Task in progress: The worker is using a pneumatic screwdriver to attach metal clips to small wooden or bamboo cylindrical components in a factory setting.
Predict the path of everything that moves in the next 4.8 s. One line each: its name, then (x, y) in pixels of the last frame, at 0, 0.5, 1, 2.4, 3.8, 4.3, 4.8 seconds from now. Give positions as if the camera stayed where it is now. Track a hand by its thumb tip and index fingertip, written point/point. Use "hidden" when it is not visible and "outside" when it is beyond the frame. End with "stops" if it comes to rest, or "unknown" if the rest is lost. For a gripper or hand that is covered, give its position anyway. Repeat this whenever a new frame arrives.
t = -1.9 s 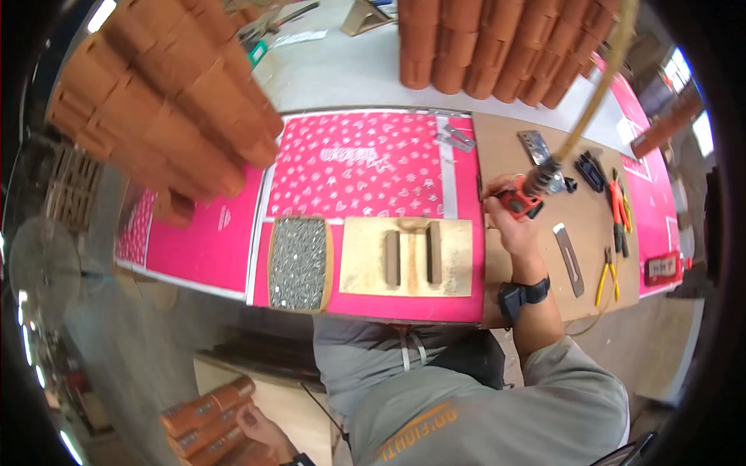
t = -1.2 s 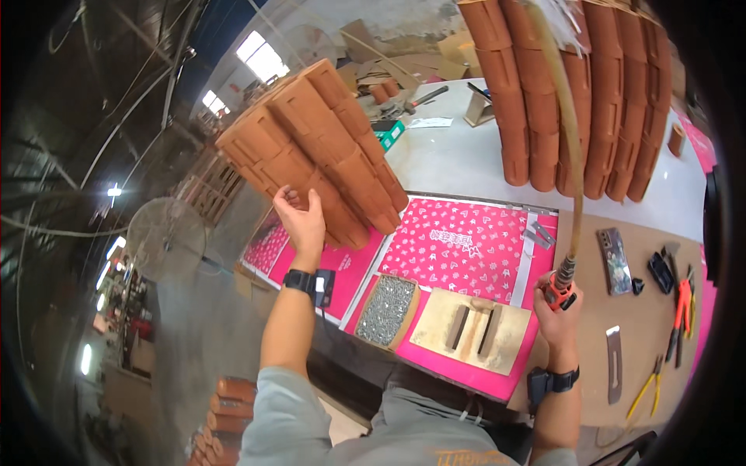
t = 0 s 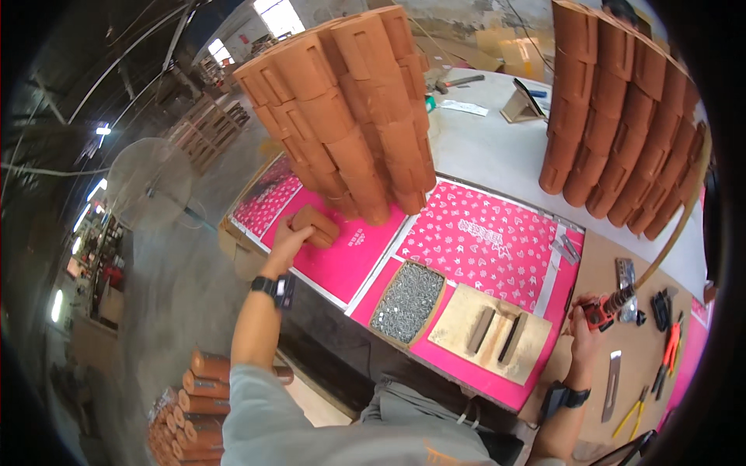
red pneumatic screwdriver: (599, 311) (590, 304) (583, 304) (603, 308) (608, 297) stops
brown grooved wooden cylinder: (316, 226) (466, 311) (493, 343) (502, 333) stops
silver metal clip: (570, 247) (570, 247) (570, 247) (566, 250) (515, 290) (514, 301) (504, 326)
silver metal clip: (564, 253) (564, 253) (564, 253) (558, 252) (533, 266) stops
left hand: (313, 229)/(299, 216) (453, 336)/(467, 289) (476, 366)/(503, 315) (550, 252)/(560, 243) (519, 283)/(520, 277) (516, 298)/(518, 277) (504, 320)/(509, 304)
right hand: (576, 308)/(582, 301) (568, 300)/(574, 293) (564, 303)/(572, 295) (589, 302)/(603, 291) (594, 293)/(603, 287) stops

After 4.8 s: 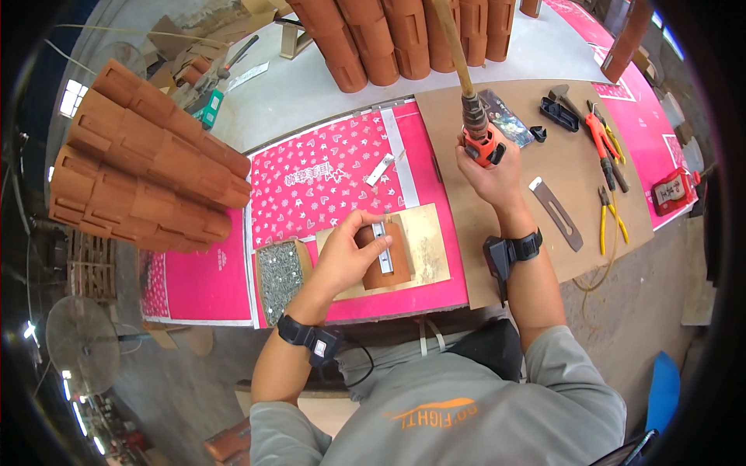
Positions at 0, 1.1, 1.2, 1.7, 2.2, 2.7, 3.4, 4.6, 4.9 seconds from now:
red pneumatic screwdriver: (481, 144) (479, 148) (479, 148) (477, 148) (479, 148) (476, 149) (488, 149) (432, 245) (404, 249)
left hand: (385, 239)/(380, 221) (385, 243)/(380, 229) (385, 245)/(381, 226) (394, 266)/(376, 225) (389, 263)/(378, 226) (282, 274)/(274, 264) (275, 279)/(270, 279) (400, 294)/(401, 281) (400, 298)/(408, 286)
right hand: (461, 152)/(465, 138) (457, 156)/(464, 139) (456, 156)/(463, 138) (456, 158)/(462, 139) (455, 156)/(463, 139) (454, 158)/(463, 141) (463, 154)/(468, 142) (392, 270)/(394, 238) (371, 267)/(369, 234)

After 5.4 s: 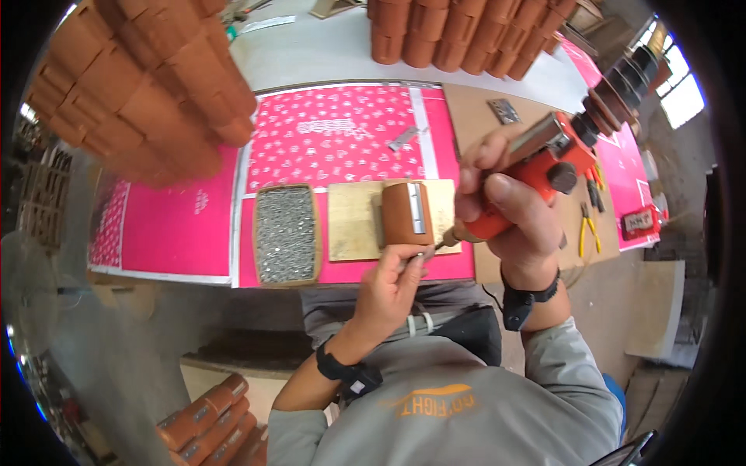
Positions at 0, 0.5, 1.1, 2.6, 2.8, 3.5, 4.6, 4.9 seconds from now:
red pneumatic screwdriver: (534, 177) (526, 183) (521, 191) (498, 169) (497, 174) (488, 162) (512, 179) (515, 186)
small silver screw: (421, 254) (427, 255) (430, 246) (422, 222) stops
left hand: (417, 262)/(421, 253) (425, 261)/(424, 254) (429, 253)/(426, 245) (421, 232)/(416, 213) (432, 247)/(409, 196) (305, 222)/(292, 204) (246, 159)/(241, 156) (243, 158)/(241, 159)
right hand: (495, 186)/(485, 162) (495, 191)/(482, 163) (470, 202)/(480, 181) (456, 189)/(459, 163) (453, 192)/(455, 167) (445, 187)/(447, 161) (476, 189)/(485, 173) (478, 194)/(485, 180)

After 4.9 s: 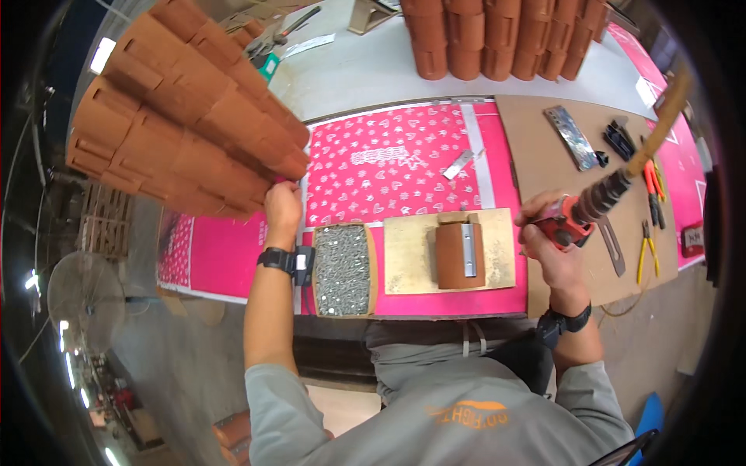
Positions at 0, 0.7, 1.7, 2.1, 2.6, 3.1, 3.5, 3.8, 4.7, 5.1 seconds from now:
red pneumatic screwdriver: (564, 223) (569, 226) (579, 259) (572, 262) (544, 183) (535, 189) (518, 201) (534, 179) (551, 181) (549, 185)
small silver screw: hidden hidden (476, 291) (475, 290) (471, 234) (470, 235) (463, 240) hidden hidden hidden
left hand: (298, 189)/(296, 189) (316, 228)/(316, 221) (472, 297)/(471, 290) (474, 293)/(471, 287) (467, 240)/(464, 230) (480, 266)/(445, 216) (494, 281)/(444, 210) (487, 282)/(459, 208) (440, 291)/(438, 214) (446, 168)/(438, 145)
right hand: (525, 231)/(532, 217) (532, 232)/(533, 224) (527, 279)/(527, 239) (520, 281)/(521, 240) (500, 193)/(499, 164) (490, 202)/(493, 183) (470, 217)/(476, 203) (491, 203)/(491, 180) (534, 186)/(541, 174) (538, 191)/(542, 179)

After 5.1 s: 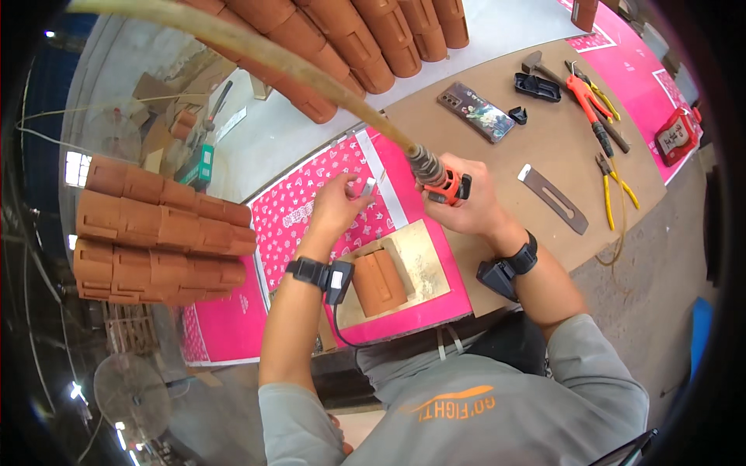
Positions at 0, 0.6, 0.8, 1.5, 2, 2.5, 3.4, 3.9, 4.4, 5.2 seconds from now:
red pneumatic screwdriver: (442, 184) (441, 177) (445, 177) (446, 178) (450, 177) (462, 174) (476, 156) (474, 161) (473, 162) (390, 292)
silver metal clip: (367, 189) (332, 231) (352, 246) (372, 264) (376, 261) (381, 276) stops
left hand: (363, 198)/(350, 179) (332, 233)/(323, 205) (354, 249)/(340, 219) (375, 266)/(362, 240) (380, 264)/(369, 240) (408, 304)/(371, 246) (301, 310)/(294, 308) (299, 308)/(295, 308) (290, 314)/(286, 307) (396, 311)/(397, 303)
right hand: (431, 195)/(430, 182) (428, 193)/(427, 179) (424, 196)/(427, 178) (423, 196)/(428, 180) (425, 196)/(426, 178) (436, 189)/(433, 176) (452, 173)/(446, 160) (449, 181)/(443, 168) (448, 182)/(442, 169) (356, 312)/(350, 271)

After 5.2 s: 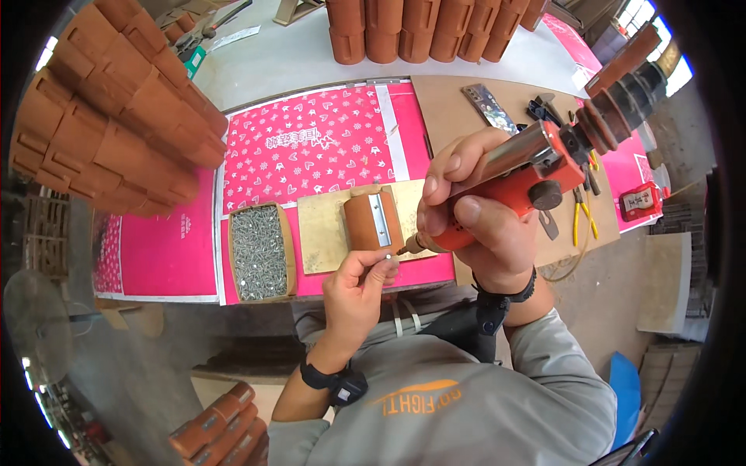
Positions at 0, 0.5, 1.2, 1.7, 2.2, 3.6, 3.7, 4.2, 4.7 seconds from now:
red pneumatic screwdriver: (513, 186) (493, 190) (452, 172) (448, 174) (447, 180) (467, 164) (461, 169) (447, 171) (451, 171)
small silver screw: (388, 256) (392, 255) (385, 228) (384, 222) (381, 222) (378, 231) (380, 232) (376, 234) hidden
left hand: (387, 262)/(387, 254) (392, 260)/(389, 255) (387, 239)/(383, 230) (384, 235)/(381, 226) (399, 257)/(355, 194) (392, 255)/(366, 187) (393, 259)/(369, 190) (395, 262)/(368, 194) (383, 249)/(365, 201)
right hand: (462, 206)/(455, 165) (445, 212)/(442, 175) (407, 192)/(408, 172) (404, 195)/(402, 174) (398, 204)/(404, 190) (428, 182)/(432, 161) (426, 180)/(427, 160) (417, 184)/(416, 167) (419, 186)/(419, 169)

